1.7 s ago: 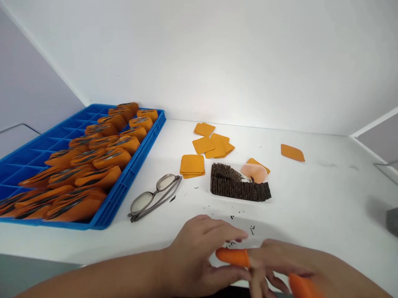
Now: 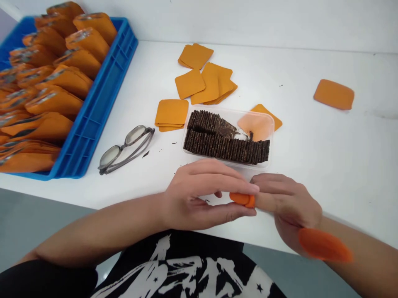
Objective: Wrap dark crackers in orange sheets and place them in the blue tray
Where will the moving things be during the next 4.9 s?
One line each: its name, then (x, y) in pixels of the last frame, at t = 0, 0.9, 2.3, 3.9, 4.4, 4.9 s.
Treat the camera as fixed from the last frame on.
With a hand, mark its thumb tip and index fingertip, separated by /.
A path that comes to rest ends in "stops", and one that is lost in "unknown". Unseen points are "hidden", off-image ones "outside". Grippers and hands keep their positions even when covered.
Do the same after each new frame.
left hand: (257, 218)/(257, 192) (256, 212)/(255, 196) (247, 199)/(255, 196) (247, 200)/(248, 197) (267, 222)/(267, 196) (246, 199)/(263, 199)
right hand: (336, 258)/(232, 199) (298, 236)/(235, 200) (259, 190)/(257, 192) (264, 166)/(263, 160) (262, 221)/(262, 209) (259, 196)/(255, 194)

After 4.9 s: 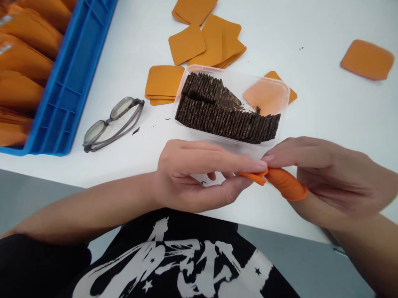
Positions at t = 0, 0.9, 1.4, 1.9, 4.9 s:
left hand: (249, 178)/(272, 177) (246, 182)/(260, 182) (240, 179)/(251, 186) (245, 172)/(248, 165) (255, 174)/(265, 164)

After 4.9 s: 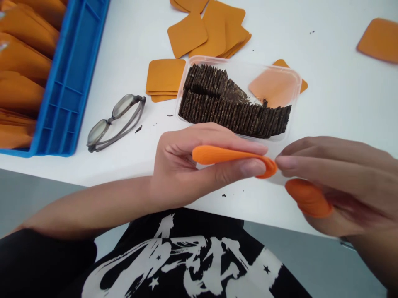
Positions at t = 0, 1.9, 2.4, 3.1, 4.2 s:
left hand: (268, 171)/(281, 160) (280, 226)/(299, 151) (282, 211)/(273, 205) (269, 209)/(282, 185) (289, 213)/(310, 157)
right hand: (283, 176)/(270, 161) (277, 227)/(233, 231) unknown

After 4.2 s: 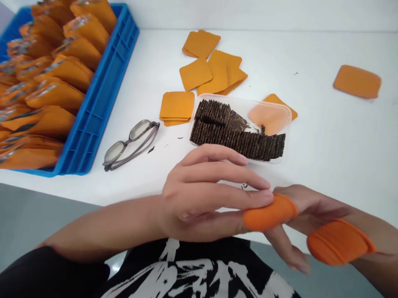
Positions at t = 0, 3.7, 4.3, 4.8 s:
orange wrapper sheet: (177, 105) (190, 102) (183, 20) (212, 82)
left hand: (293, 232)/(304, 185) (175, 91)/(176, 99) (101, 63)/(130, 86) (123, 95)/(148, 100)

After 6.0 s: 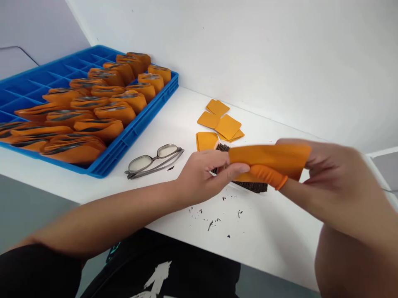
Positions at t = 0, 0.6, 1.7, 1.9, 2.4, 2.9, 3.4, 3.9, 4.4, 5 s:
orange wrapper sheet: (269, 159) (239, 144) (211, 141) (209, 140) (214, 152) (219, 155) (217, 163) (216, 153) (211, 154) (220, 158)
left hand: (248, 167)/(229, 180) (245, 180)/(238, 135) (226, 155)/(211, 126) (222, 154)/(210, 127) (226, 158)/(214, 149) (232, 170)/(232, 153) (234, 169)/(239, 153) (229, 163)/(225, 158) (226, 160)/(224, 151) (234, 170)/(231, 158)
right hand: (254, 170)/(266, 179) (225, 151)/(275, 160) (215, 159)/(228, 163) (222, 156)/(232, 168) (210, 156)/(234, 160) (225, 159)/(243, 173) (212, 180)/(228, 176) (238, 166)/(237, 161) (225, 167)/(232, 164) (230, 178)/(228, 174)

